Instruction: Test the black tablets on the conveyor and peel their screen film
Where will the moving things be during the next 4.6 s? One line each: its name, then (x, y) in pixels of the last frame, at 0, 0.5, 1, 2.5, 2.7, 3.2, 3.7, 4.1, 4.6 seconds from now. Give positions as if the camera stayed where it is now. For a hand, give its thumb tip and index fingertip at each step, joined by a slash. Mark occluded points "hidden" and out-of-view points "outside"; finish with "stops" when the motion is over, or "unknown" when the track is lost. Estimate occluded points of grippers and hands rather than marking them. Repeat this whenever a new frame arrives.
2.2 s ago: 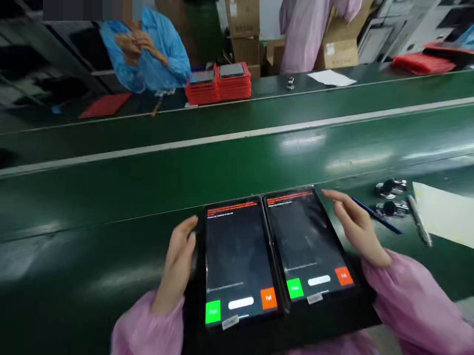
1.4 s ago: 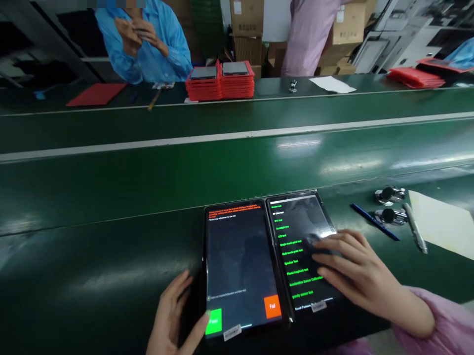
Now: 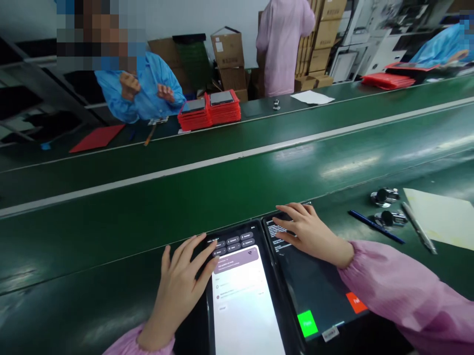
left hand: (211, 260)/(217, 243) (210, 259)/(218, 243) (213, 260)/(223, 246) (223, 260)/(224, 244) (221, 260)/(223, 244) (223, 275)/(228, 258) (220, 262)/(221, 246) (219, 261)/(221, 247) (236, 264)/(238, 244)
right hand: (277, 235)/(275, 226) (312, 350)/(310, 335) (276, 243)/(277, 235) (308, 212)/(307, 199) (312, 212)/(311, 197) (317, 208)/(311, 199) (316, 207)/(312, 200) (317, 207)/(312, 200) (315, 221)/(310, 199)

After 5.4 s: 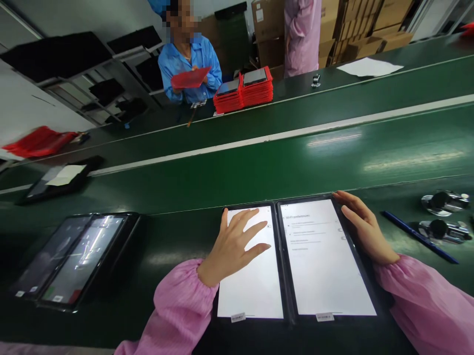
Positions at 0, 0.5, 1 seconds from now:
black tablet: (250, 263) (252, 259) (246, 254)
black tablet: (324, 258) (324, 254) (336, 244)
left hand: (268, 243)/(267, 224) (208, 266)/(216, 258) (209, 240)/(210, 242)
right hand: (338, 204)/(333, 193) (373, 282)/(360, 266) (373, 287)/(366, 252)

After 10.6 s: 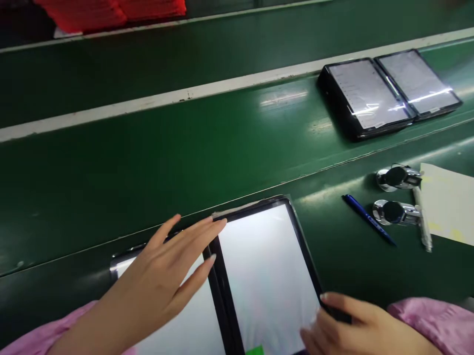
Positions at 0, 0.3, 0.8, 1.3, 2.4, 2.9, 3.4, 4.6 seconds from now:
clear screen film: (268, 279) (250, 201) (241, 195) (245, 192) (277, 285) stops
clear screen film: (185, 320) (185, 320) (185, 320) (185, 320) outside outside (195, 326) (151, 221)
left hand: (204, 263)/(223, 233) (225, 348)/(217, 340) (265, 351)/outside (190, 229)/(193, 222) unknown
right hand: (322, 332)/(303, 328) (273, 182)/(280, 185) (265, 187)/(269, 182) (267, 184)/(273, 180) outside unknown

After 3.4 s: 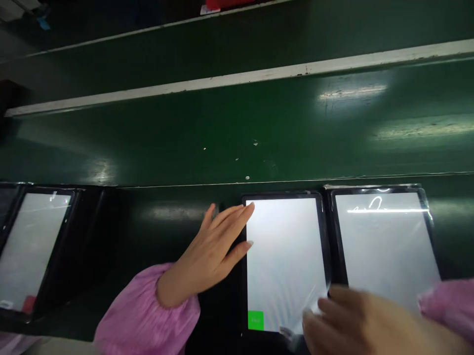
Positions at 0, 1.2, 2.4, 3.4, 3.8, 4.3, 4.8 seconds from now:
clear screen film: (287, 271) (298, 167) (283, 201) (286, 264) stops
left hand: (244, 239)/(252, 206) (259, 317)/(238, 265) outside outside/(239, 336) (248, 330)/(241, 301) (273, 351)/(260, 291) (331, 351)/(331, 334)
right hand: (307, 338)/(315, 344) (347, 190)/(371, 194) (350, 230)/(361, 231) unknown

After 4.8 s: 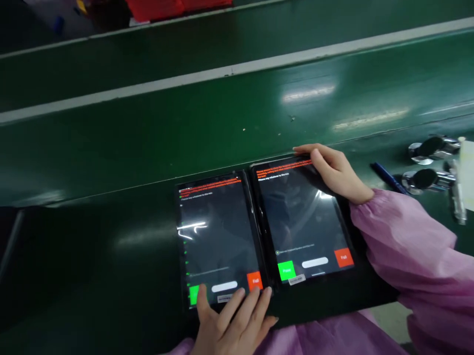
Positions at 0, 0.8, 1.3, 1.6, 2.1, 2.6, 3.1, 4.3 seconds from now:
left hand: (268, 312)/(271, 297) (182, 188)/(204, 176) (205, 188)/(206, 179) (209, 189)/(207, 178) (175, 251)/(173, 228) (175, 287)/(163, 261) (199, 208)/(202, 192) (165, 219)/(171, 203)
right hand: (306, 150)/(291, 152) (307, 144)/(290, 162) (307, 146)/(290, 163) (305, 149)/(290, 166) (336, 213)/(325, 206) (315, 308)/(294, 304) (264, 193)/(265, 181) (300, 176)/(293, 163)

